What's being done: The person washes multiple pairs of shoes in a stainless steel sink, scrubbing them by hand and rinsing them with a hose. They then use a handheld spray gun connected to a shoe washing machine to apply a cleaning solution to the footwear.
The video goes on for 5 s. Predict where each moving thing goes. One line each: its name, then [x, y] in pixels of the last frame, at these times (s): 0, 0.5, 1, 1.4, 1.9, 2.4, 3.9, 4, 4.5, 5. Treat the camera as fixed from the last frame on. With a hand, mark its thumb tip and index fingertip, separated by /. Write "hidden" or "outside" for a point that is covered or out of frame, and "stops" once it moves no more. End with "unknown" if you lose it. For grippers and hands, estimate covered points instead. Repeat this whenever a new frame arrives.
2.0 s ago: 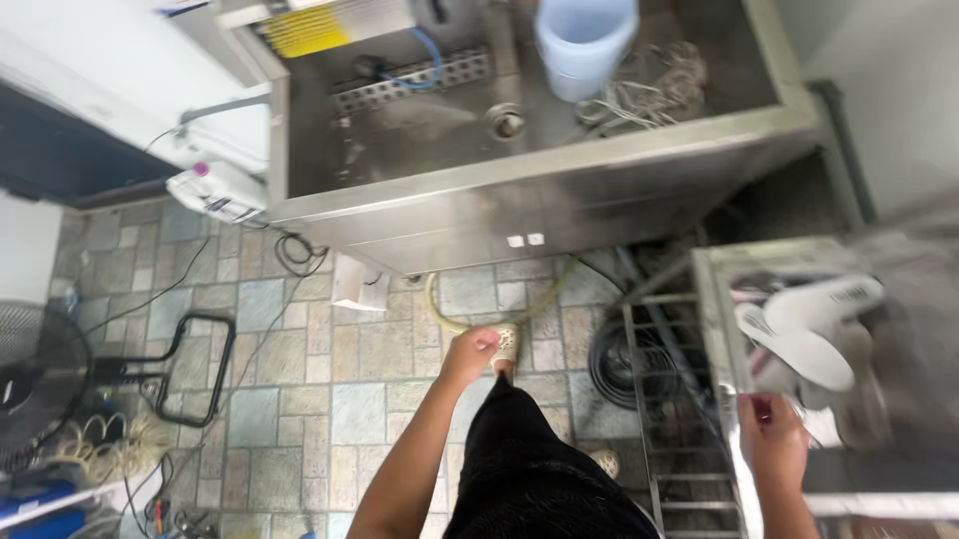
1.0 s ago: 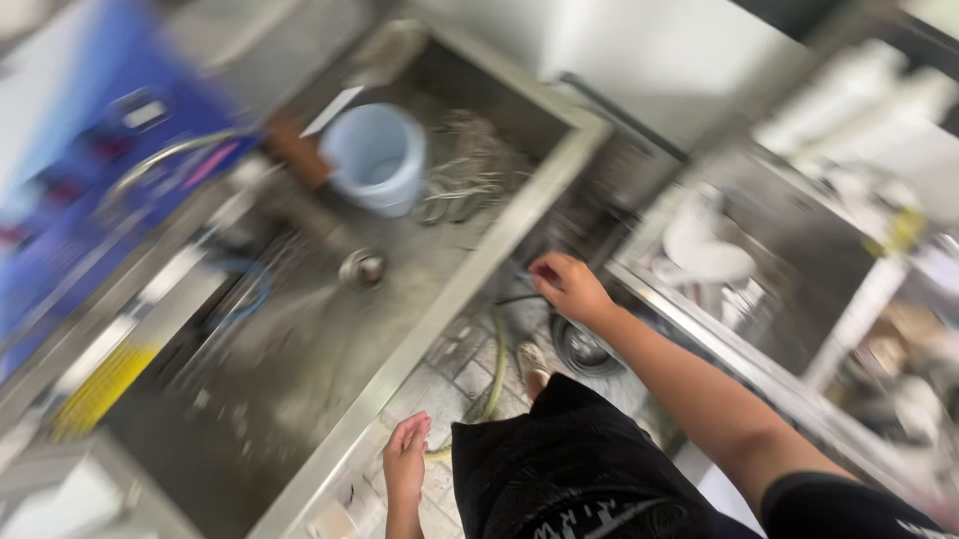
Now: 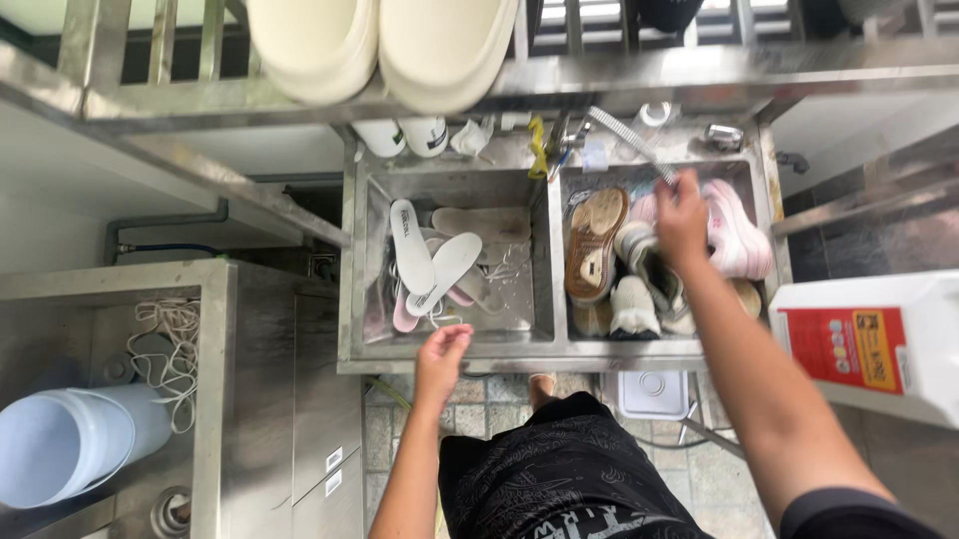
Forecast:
flexible chrome faucet spout: [664, 171] [585, 204] [459, 203] [464, 212] [495, 187] [479, 187] stops
left hand: [467, 338]/[469, 329] [599, 285]/[579, 235] [484, 207]/[469, 199] [482, 221]/[473, 208] [513, 195]/[504, 181] [518, 228]/[491, 212] [458, 200]/[463, 189] [473, 207]/[464, 193] [481, 210]/[479, 196] [434, 213]/[455, 209]
right hand: [663, 182]/[673, 184] [566, 205]/[572, 212] [561, 151]/[560, 139] [535, 222]/[540, 214] [480, 209]/[463, 216] [508, 209]/[482, 203] [459, 208]/[446, 207] [468, 196]/[457, 199] [471, 189]/[455, 194] [457, 191]/[456, 211]

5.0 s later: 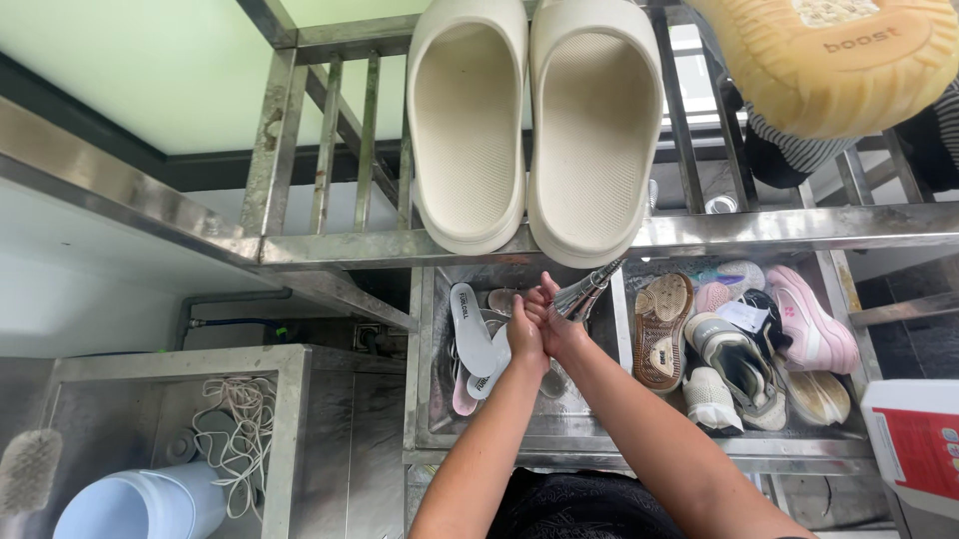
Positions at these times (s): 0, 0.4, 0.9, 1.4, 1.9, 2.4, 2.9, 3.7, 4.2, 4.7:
left hand: [517, 295]/[538, 293] [555, 299]/[556, 286] [558, 295]/[568, 286] [536, 288]/[549, 280] [540, 306]/[546, 298] [549, 284]/[561, 295] [562, 292]/[568, 287] [531, 349]/[528, 348] [453, 424]/[455, 417] outside
right hand: [543, 277]/[541, 296] [549, 301]/[543, 296] [566, 293]/[552, 295] [542, 299]/[528, 302] [538, 288]/[540, 275] [573, 292]/[553, 295] [575, 275]/[580, 282] [640, 218]/[636, 225] [627, 286]/[634, 279] unknown

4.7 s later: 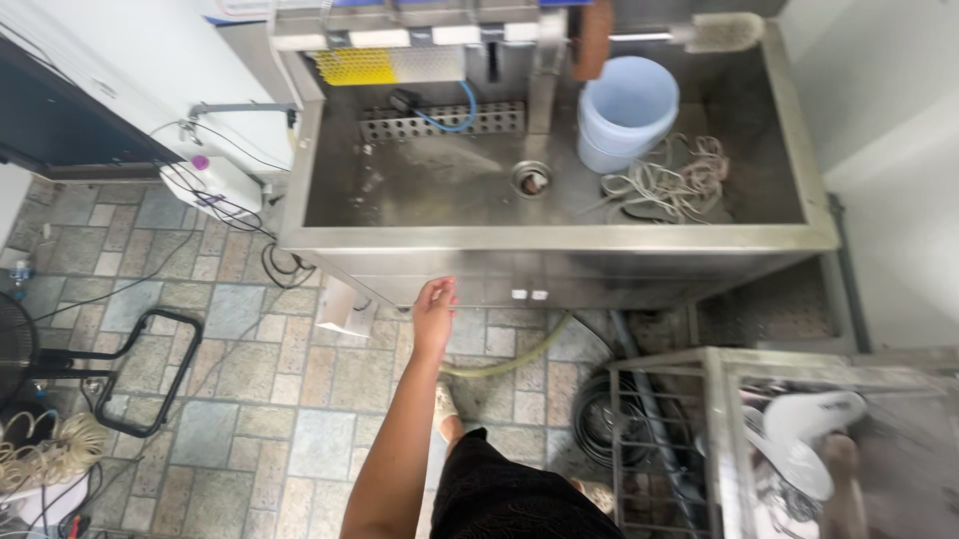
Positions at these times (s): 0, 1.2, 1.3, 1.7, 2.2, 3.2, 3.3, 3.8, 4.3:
blue electric spray gun: hidden outside outside outside [343, 69] [337, 110] [335, 108] [323, 108] [314, 114]
white plastic spray gun bottle: hidden outside outside outside [232, 61] [239, 116] [235, 122] [210, 106] [195, 82]
left hand: [453, 284]/[455, 282] [302, 136]/[308, 134] [304, 135]/[310, 133] [285, 99]/[278, 68] [252, 112]/[202, 71] [252, 134]/[279, 95] [236, 135]/[279, 99] [251, 132]/[262, 91] [253, 101]/[230, 74]

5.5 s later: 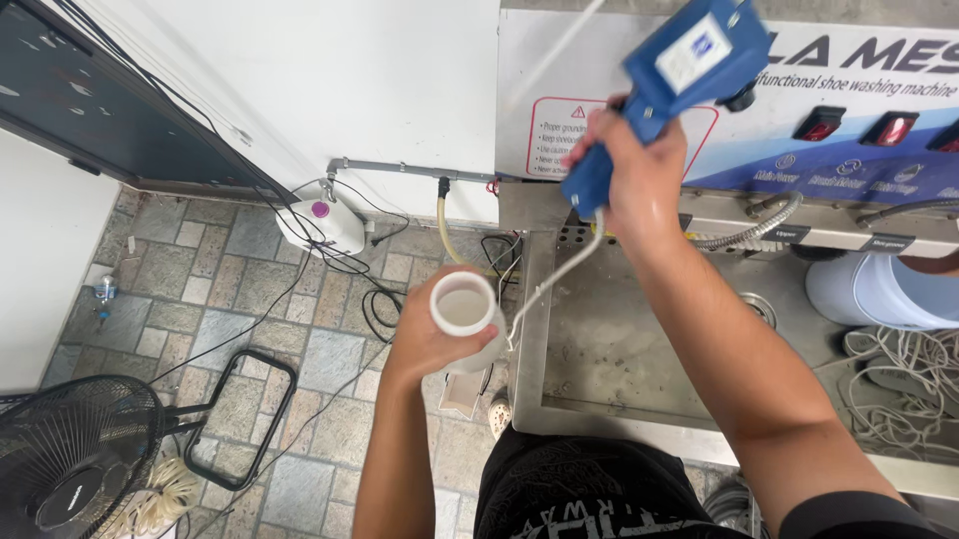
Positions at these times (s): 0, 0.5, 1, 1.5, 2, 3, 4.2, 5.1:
blue electric spray gun: [682, 72] outside [545, 9] [358, 72] hidden hidden hidden hidden
white plastic spray gun bottle: [468, 319] [438, 354] [447, 368] [520, 362] [874, 474] outside outside outside
left hand: [495, 333]/[482, 284] [463, 360]/[446, 313] [474, 372]/[454, 332] [548, 374]/[526, 323] outside/[958, 501] outside outside outside
right hand: [600, 116]/[614, 110] outside [505, 5]/[520, 60] [559, 396]/[534, 317] [784, 484]/[892, 456] outside outside outside

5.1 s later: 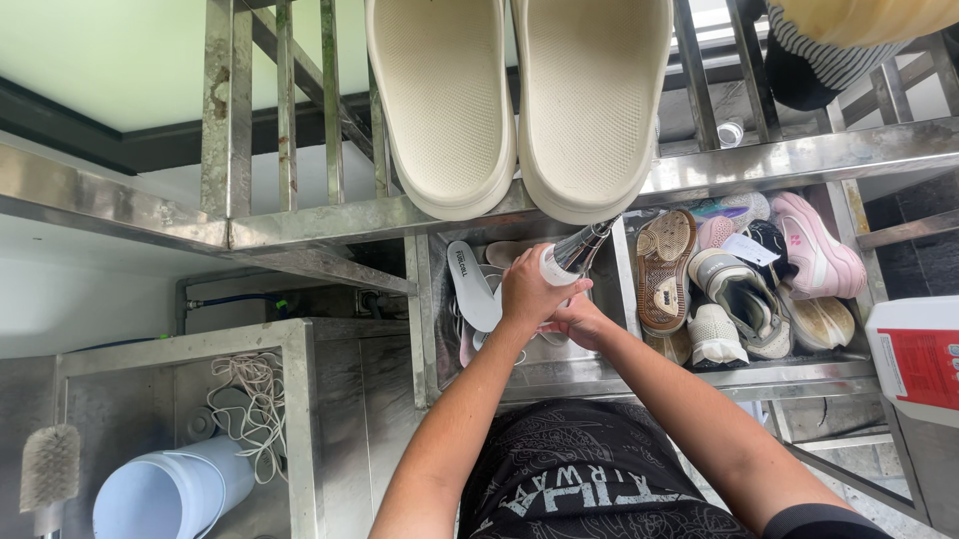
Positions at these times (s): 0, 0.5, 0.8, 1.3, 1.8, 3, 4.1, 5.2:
right hand: [541, 313]/[533, 287] [545, 313]/[539, 283] [544, 316]/[550, 273] [582, 271]/[557, 272] [579, 272]/[558, 273] [559, 264]/[539, 272] stops

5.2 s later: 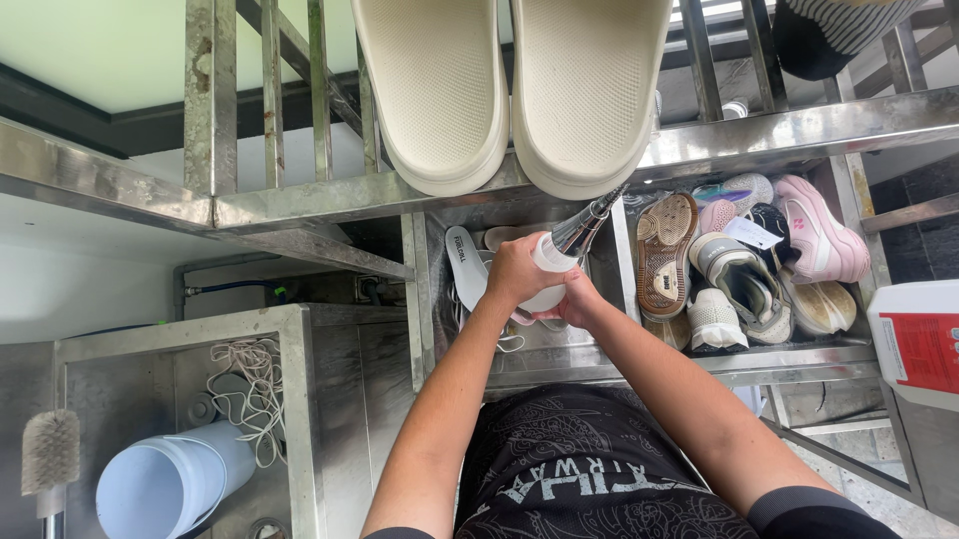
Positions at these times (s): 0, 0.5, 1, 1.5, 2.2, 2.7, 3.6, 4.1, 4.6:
white plastic spray gun bottle: [547, 275] [548, 273] [551, 273] [550, 274] [565, 281] [498, 414] outside outside outside
left hand: [576, 275]/[558, 238] [577, 269]/[553, 233] [577, 269]/[556, 233] [579, 274]/[557, 236] [596, 284]/[563, 248] [532, 412]/[493, 386] outside outside outside
right hand: [552, 256]/[535, 262] [553, 251]/[534, 262] [567, 243]/[557, 243] [640, 182]/[643, 182] [667, 147]/[655, 153] [577, 288]/[577, 286] outside outside unknown

